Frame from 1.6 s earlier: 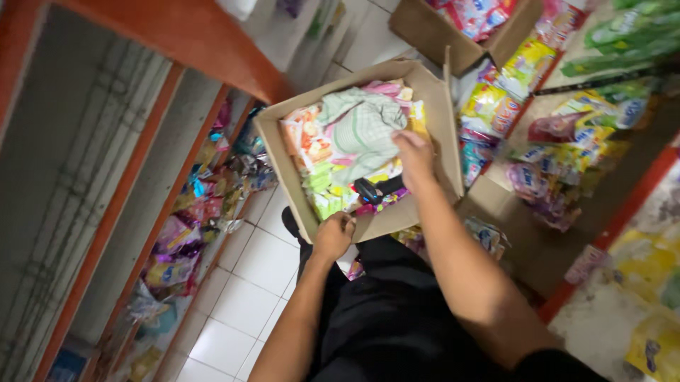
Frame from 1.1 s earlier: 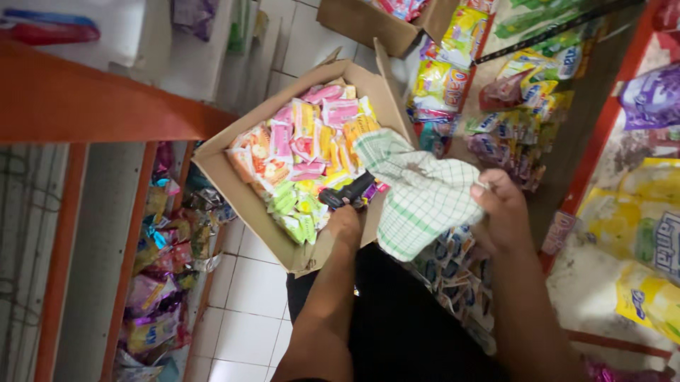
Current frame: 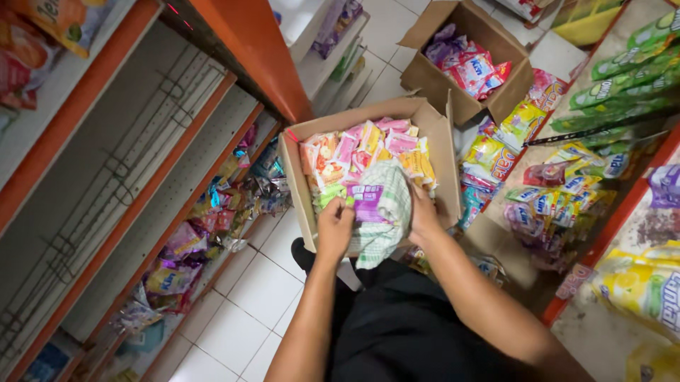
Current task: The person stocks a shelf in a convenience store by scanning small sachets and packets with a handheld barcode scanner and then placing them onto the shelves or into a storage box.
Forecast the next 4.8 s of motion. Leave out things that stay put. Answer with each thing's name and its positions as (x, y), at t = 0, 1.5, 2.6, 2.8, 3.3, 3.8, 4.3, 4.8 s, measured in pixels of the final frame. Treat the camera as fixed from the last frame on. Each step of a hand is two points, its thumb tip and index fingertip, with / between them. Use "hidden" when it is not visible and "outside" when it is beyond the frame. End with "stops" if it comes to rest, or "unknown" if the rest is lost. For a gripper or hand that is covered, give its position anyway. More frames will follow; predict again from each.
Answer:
green checkered cloth: (387, 210) (426, 154) stops
black barcode scanner: (394, 206) (394, 206) (394, 206) (394, 206) (394, 206) (394, 206) (408, 204) (411, 199)
cardboard box of colorful packets: (370, 172) (370, 172) (370, 172) (370, 172) (370, 172) (370, 172) (385, 160) (393, 154)
purple Jelita packet: (367, 203) (70, 224) outside outside outside outside stops
left hand: (349, 206)/(349, 204) (57, 251)/(29, 249) outside outside outside (290, 216)/(278, 207) (371, 239)/(365, 233) (386, 223)/(378, 222)
right hand: (403, 182)/(388, 178) (62, 245)/(64, 218) outside outside (123, 212)/(120, 191) (415, 179)/(421, 180) (416, 209)/(424, 201) (412, 206)/(417, 207)

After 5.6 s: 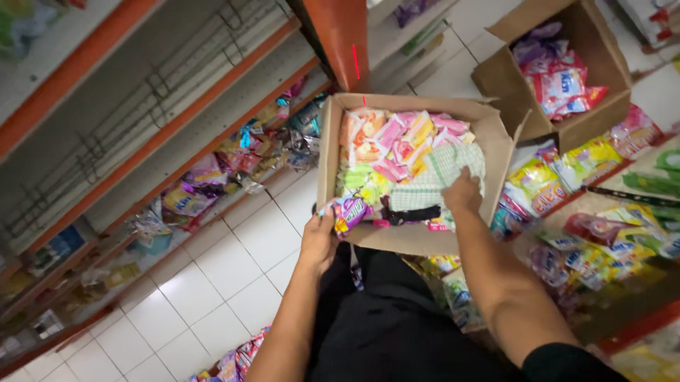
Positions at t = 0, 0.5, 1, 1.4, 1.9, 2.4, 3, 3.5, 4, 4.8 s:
green checkered cloth: (444, 175) (333, 206) (275, 233) (205, 276) (212, 280) (423, 132) (420, 146) stops
black barcode scanner: (410, 214) (410, 214) (410, 214) (410, 214) (410, 214) (410, 214) (394, 208) (374, 205) (344, 249) (310, 264)
purple Jelita packet: (350, 212) (311, 231) (264, 254) (235, 279) (199, 311) (267, 276) (319, 242) (322, 220) (318, 215) (183, 218)
left hand: (329, 207)/(338, 201) (332, 215)/(339, 209) (240, 253)/(251, 245) (179, 293)/(192, 268) (165, 289)/(190, 275) (246, 263)/(269, 235) (300, 230)/(312, 223) (305, 209)/(315, 206) (305, 205)/(316, 207) (131, 196)/(203, 189)
right hand: (441, 189)/(465, 167) (342, 230)/(348, 203) (267, 219)/(275, 215) (183, 309)/(183, 280) (205, 290)/(206, 268) (440, 160)/(480, 125) (401, 216)/(404, 204) (380, 220)/(388, 220) (371, 265)/(358, 244) (244, 213)/(238, 176)

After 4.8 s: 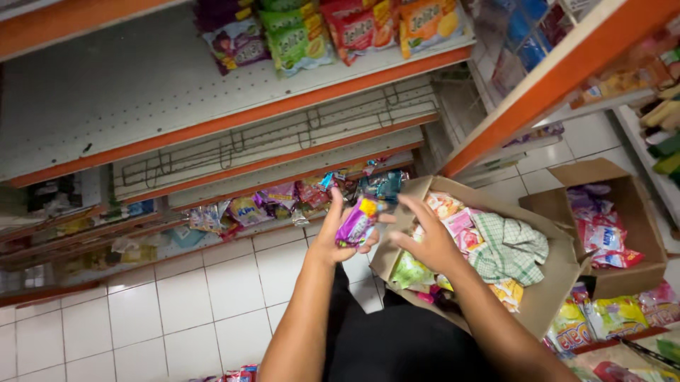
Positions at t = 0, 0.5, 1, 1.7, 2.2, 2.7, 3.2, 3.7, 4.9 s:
purple Jelita packet: (236, 46) (236, 46) (236, 46) (257, 21) (240, 16) (246, 3) (253, 1) hidden hidden
purple Jelita packet: (359, 222) (259, 137) (238, 43) (285, 63) (246, 29) (241, 25) (242, 16) (250, 15) (269, 40)
left hand: (333, 190)/(383, 207) (217, 128)/(272, 128) (213, 21)/(218, 25) (254, 39)/(253, 13) (214, 14)/(227, 5) (235, 30)/outside (252, 43)/(217, 0) (273, 36)/outside (326, 140)/(304, 117)
right hand: (399, 238)/(405, 209) (279, 131)/(283, 116) (254, 52)/(267, 30) (298, 76)/(306, 64) (269, 34)/(280, 25) (257, 36)/(271, 7) (267, 39)/(280, 3) (292, 30)/(304, 20) (433, 228)/(434, 225)

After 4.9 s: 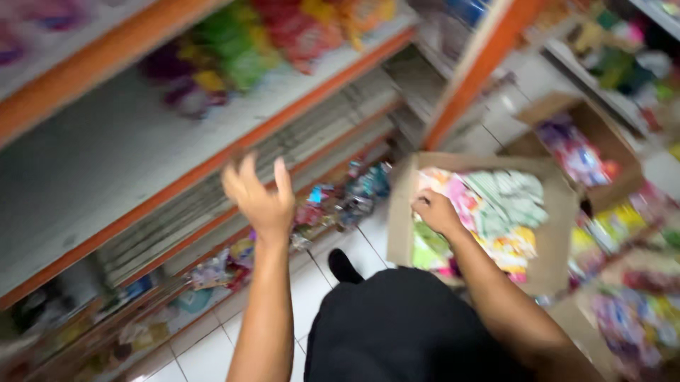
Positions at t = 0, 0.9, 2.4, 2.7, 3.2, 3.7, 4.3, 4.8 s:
black barcode scanner: hidden (470, 272) (442, 237) (435, 238) (429, 243) (432, 242) stops
purple Jelita packet: hidden hidden (426, 195) (416, 202) (402, 225) stops
left hand: (284, 164)/(255, 152) (452, 276)/(445, 273) (409, 196)/(415, 197) (401, 196)/(402, 204) (408, 194)/(399, 195) stops
right hand: (413, 204)/(413, 201) (495, 271)/(496, 268) (467, 256)/(467, 248) (467, 261)/(465, 241) stops

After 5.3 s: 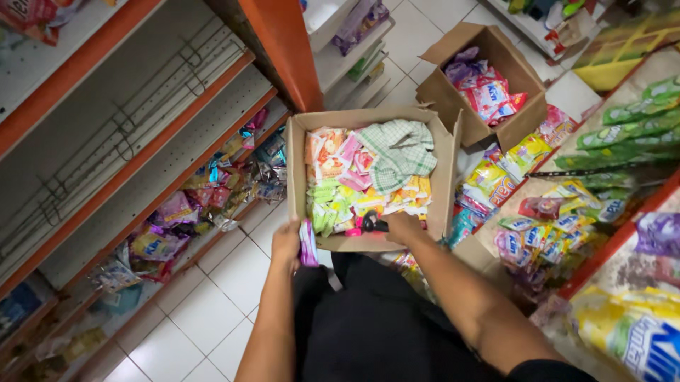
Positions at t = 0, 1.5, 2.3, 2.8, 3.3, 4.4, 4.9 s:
green checkered cloth: (398, 152) (367, 190) (376, 191) (366, 166) stops
black barcode scanner: (375, 223) (398, 207) stops
cardboard box of colorful packets: (372, 178) (372, 178) (372, 178) (372, 178) (372, 178) (372, 178) (351, 163)
purple Jelita packet: (308, 243) (349, 202) (268, 208) (219, 228) (143, 225) outside outside
left hand: (296, 217)/(304, 224) (316, 184)/(333, 187) (196, 213)/(237, 195) (114, 249)/(153, 229) (63, 271)/(64, 252) outside (29, 207)/(13, 206)
right hand: (390, 234)/(382, 218) (359, 188)/(350, 181) (367, 203)/(379, 175) (190, 256)/(192, 256) (98, 245)/(100, 236) outside (262, 202)/(266, 201)

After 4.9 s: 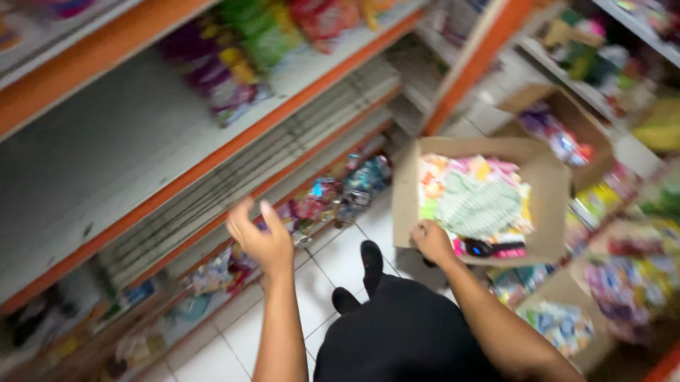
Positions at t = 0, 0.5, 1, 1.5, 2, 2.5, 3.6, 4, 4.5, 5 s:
cardboard box of colorful packets: (478, 202) (479, 193) (479, 193) (479, 193) (456, 217) (424, 263) stops
purple Jelita packet: (236, 93) (236, 93) (236, 93) (236, 93) (236, 93) (236, 93) (226, 105) (223, 102) (219, 106) (221, 108)
left hand: (269, 211)/(257, 208) (350, 291)/(347, 298) (328, 292)/(330, 298) (284, 294)/(289, 299) (278, 306)/(283, 306) (219, 160)/(196, 154) (213, 131)/(179, 127) (208, 126)/(179, 126) (226, 129)/(173, 121) (231, 127)/(154, 121)
right hand: (414, 229)/(414, 229) (434, 296)/(438, 302) (408, 296)/(416, 300) (376, 299)/(385, 303) (381, 285)/(385, 283) (377, 335)/(388, 322) (235, 144)/(226, 116) (236, 139)/(230, 110) (350, 256)/(349, 256) (411, 285)/(411, 285)

